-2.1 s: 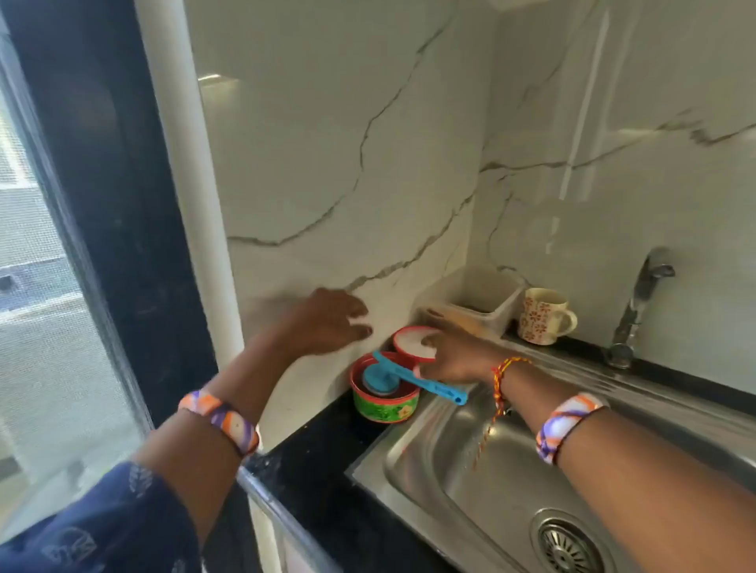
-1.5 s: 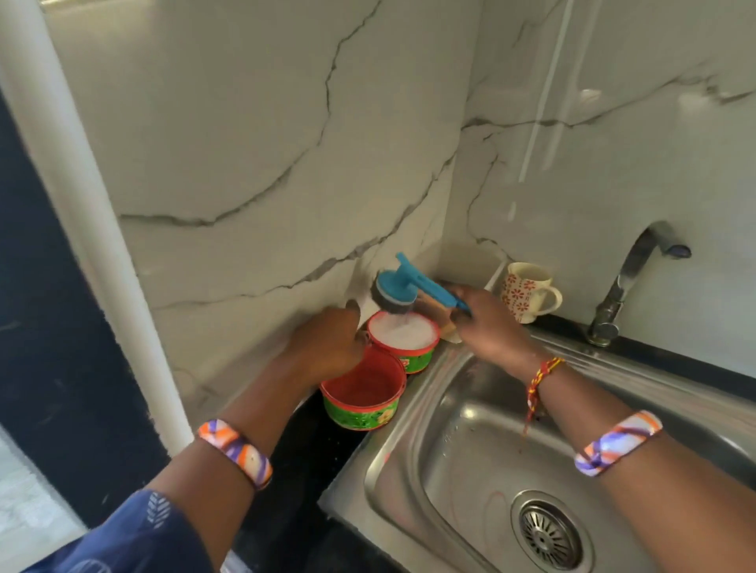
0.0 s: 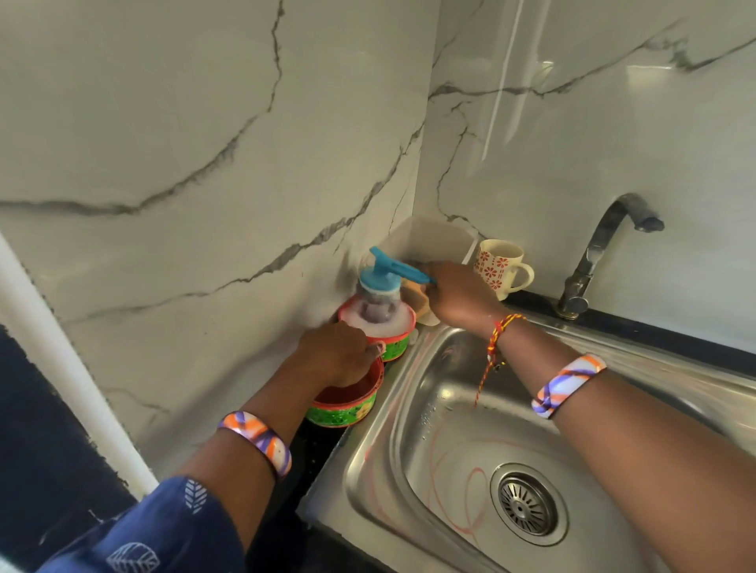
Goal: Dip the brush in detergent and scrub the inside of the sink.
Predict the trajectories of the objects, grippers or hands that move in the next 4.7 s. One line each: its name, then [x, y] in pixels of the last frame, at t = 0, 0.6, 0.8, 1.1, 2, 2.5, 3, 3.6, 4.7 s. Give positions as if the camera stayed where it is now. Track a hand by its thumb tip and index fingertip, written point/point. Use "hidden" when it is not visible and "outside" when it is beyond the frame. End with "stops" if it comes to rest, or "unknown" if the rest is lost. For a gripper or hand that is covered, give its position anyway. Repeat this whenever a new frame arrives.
blue-handled scrub brush: [389, 275] [459, 246] [530, 299] [525, 426] [482, 458] [481, 405] [456, 410] [438, 508] [455, 479]
left hand: [380, 337]/[355, 341] [383, 338]/[365, 332] [443, 376]/[423, 358] [432, 401]/[419, 379] [412, 403]/[396, 381] [415, 402]/[398, 377] [416, 400]/[402, 376] [412, 397]/[403, 381] [421, 382]/[423, 371]
right hand: [419, 281]/[418, 277] [492, 290]/[480, 283] [549, 355]/[544, 341] [543, 438]/[544, 451] [513, 451]/[491, 431] [500, 408]/[484, 391] [469, 432]/[451, 416] [470, 486]/[444, 467] [485, 484]/[464, 464]

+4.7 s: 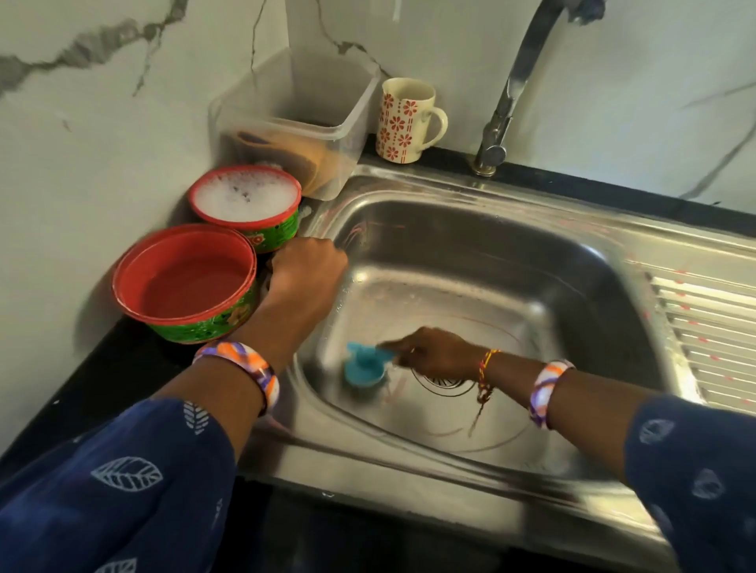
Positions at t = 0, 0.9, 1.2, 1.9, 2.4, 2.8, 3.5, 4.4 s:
blue-handled scrub brush: [370, 360] [433, 407] [400, 342] [424, 335] [418, 320] [463, 432] [409, 415] [487, 434]
left hand: [319, 269]/[321, 256] [314, 263]/[324, 253] [317, 261]/[325, 251] [312, 287]/[306, 266] [309, 299]/[296, 272] [308, 297]/[296, 268] [311, 291]/[301, 270] [313, 287]/[306, 274]
right hand: [400, 359]/[380, 344] [452, 382]/[432, 383] [419, 337]/[401, 330] [445, 332]/[426, 326] [435, 316]/[416, 309] [478, 411]/[453, 411] [411, 394]/[390, 390] [502, 415]/[482, 416]

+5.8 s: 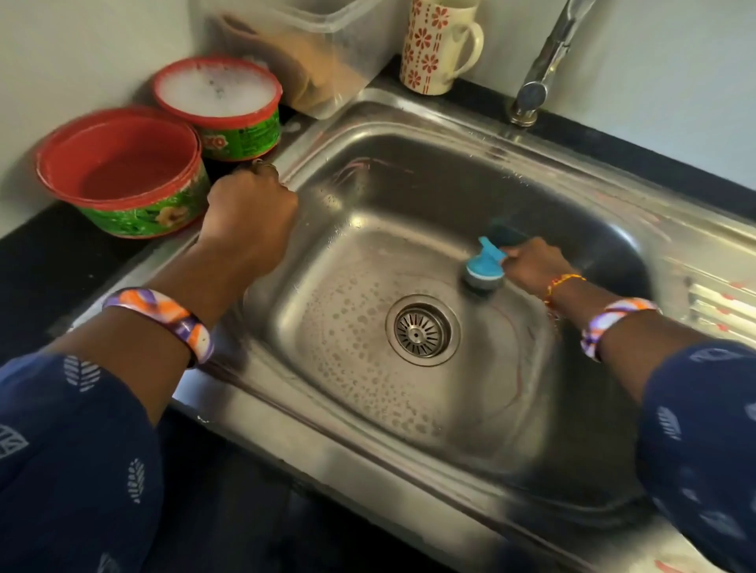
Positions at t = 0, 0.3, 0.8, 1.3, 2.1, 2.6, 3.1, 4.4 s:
blue-handled scrub brush: [488, 262] [339, 261] [405, 262] [495, 284] [343, 233] [484, 268] [534, 316] [487, 269]
left hand: [270, 222]/[261, 194] [273, 220]/[267, 191] [274, 216]/[266, 191] [276, 216]/[270, 197] [292, 210]/[288, 194] [289, 188]/[303, 189] [287, 196]/[302, 199] [280, 205]/[277, 190]
right hand: [506, 263]/[499, 255] [363, 259]/[355, 254] [416, 259]/[410, 262] [484, 274]/[495, 278] [358, 239]/[369, 234] [482, 279]/[488, 279] [530, 319]/[526, 328] [488, 270]/[491, 273]

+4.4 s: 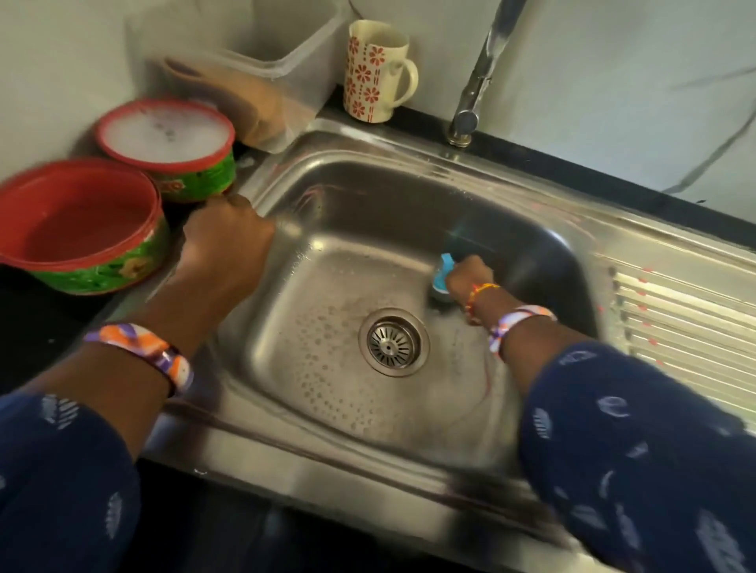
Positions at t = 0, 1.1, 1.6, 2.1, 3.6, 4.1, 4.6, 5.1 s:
blue-handled scrub brush: [445, 276] hidden [368, 251] [318, 241] outside [263, 0] [470, 339] [482, 347]
left hand: [244, 240]/[239, 226] [244, 244]/[231, 224] [244, 239]/[231, 227] [246, 229]/[239, 221] [183, 189]/[152, 171] [244, 215]/[228, 169] [284, 239]/[261, 174] [266, 226]/[265, 183]

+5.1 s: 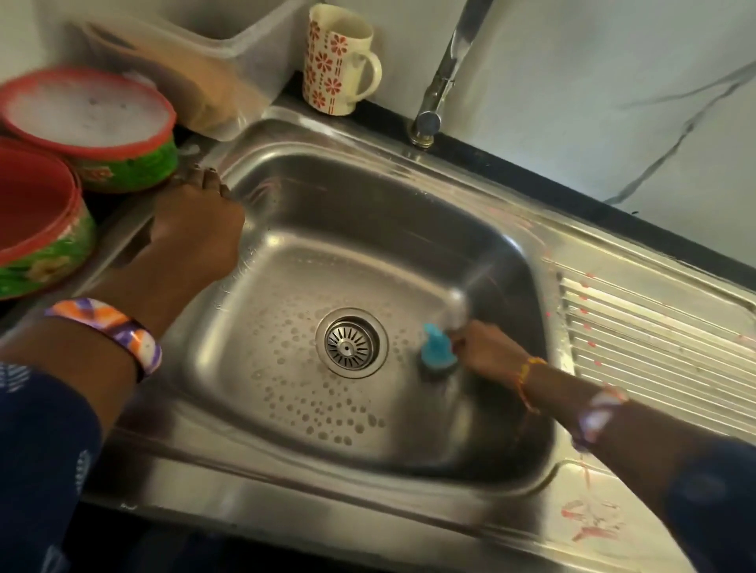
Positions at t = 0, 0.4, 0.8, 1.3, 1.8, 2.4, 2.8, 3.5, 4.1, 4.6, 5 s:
blue-handled scrub brush: [439, 348] [445, 406] [455, 388] [440, 389] [388, 430] [412, 432] [430, 318] [340, 409] [227, 386] [230, 353] [275, 245]
left hand: [215, 222]/[213, 174] [219, 221]/[214, 180] [217, 223]/[213, 180] [218, 230]/[213, 190] [221, 233]/[214, 185] [212, 244]/[212, 192] [214, 240]/[212, 185] [205, 240]/[219, 178] [208, 229]/[223, 174] stops
right hand: [451, 336]/[443, 336] [457, 376]/[452, 377] [464, 373]/[459, 372] [448, 379]/[446, 380] [408, 412]/[398, 420] [429, 416]/[417, 421] [444, 326]/[435, 319] [358, 396]/[334, 394] [238, 369]/[235, 368] [255, 345]/[237, 340] [280, 253]/[272, 255]

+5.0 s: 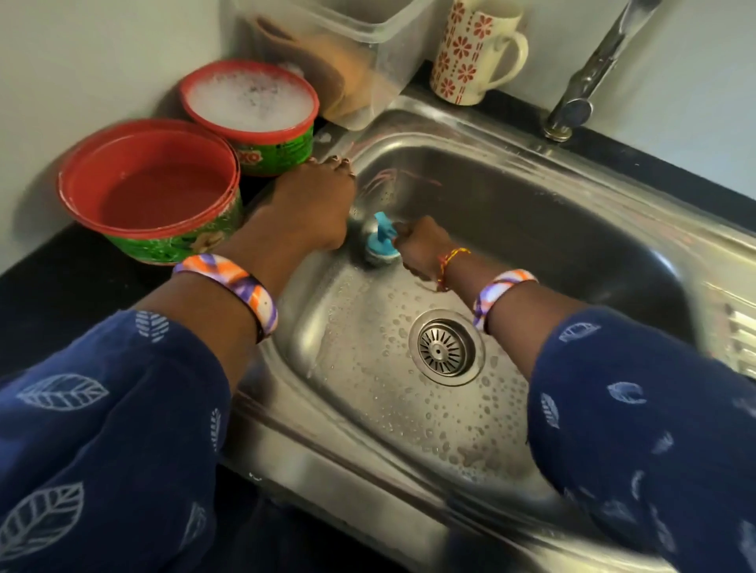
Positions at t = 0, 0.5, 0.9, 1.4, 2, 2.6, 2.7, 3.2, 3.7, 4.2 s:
blue-handled scrub brush: [383, 237] [393, 243] [561, 332] [443, 328] [451, 335] [448, 335] [446, 344] [418, 351] [479, 377] [496, 345]
left hand: [329, 213]/[346, 161] [337, 207]/[352, 158] [341, 208]/[355, 160] [336, 200]/[356, 162] [335, 207]/[353, 166] [337, 208]/[356, 164] [336, 205]/[356, 163] [339, 205]/[363, 163] [340, 202]/[361, 165] [331, 203]/[353, 165]
right hand: [388, 246]/[377, 247] [406, 246]/[400, 243] [575, 337]/[571, 331] [460, 333]/[446, 324] [466, 340]/[453, 325] [464, 340]/[449, 323] [467, 346]/[449, 329] [437, 348]/[418, 325] [503, 375]/[478, 356] [510, 352]/[487, 336]

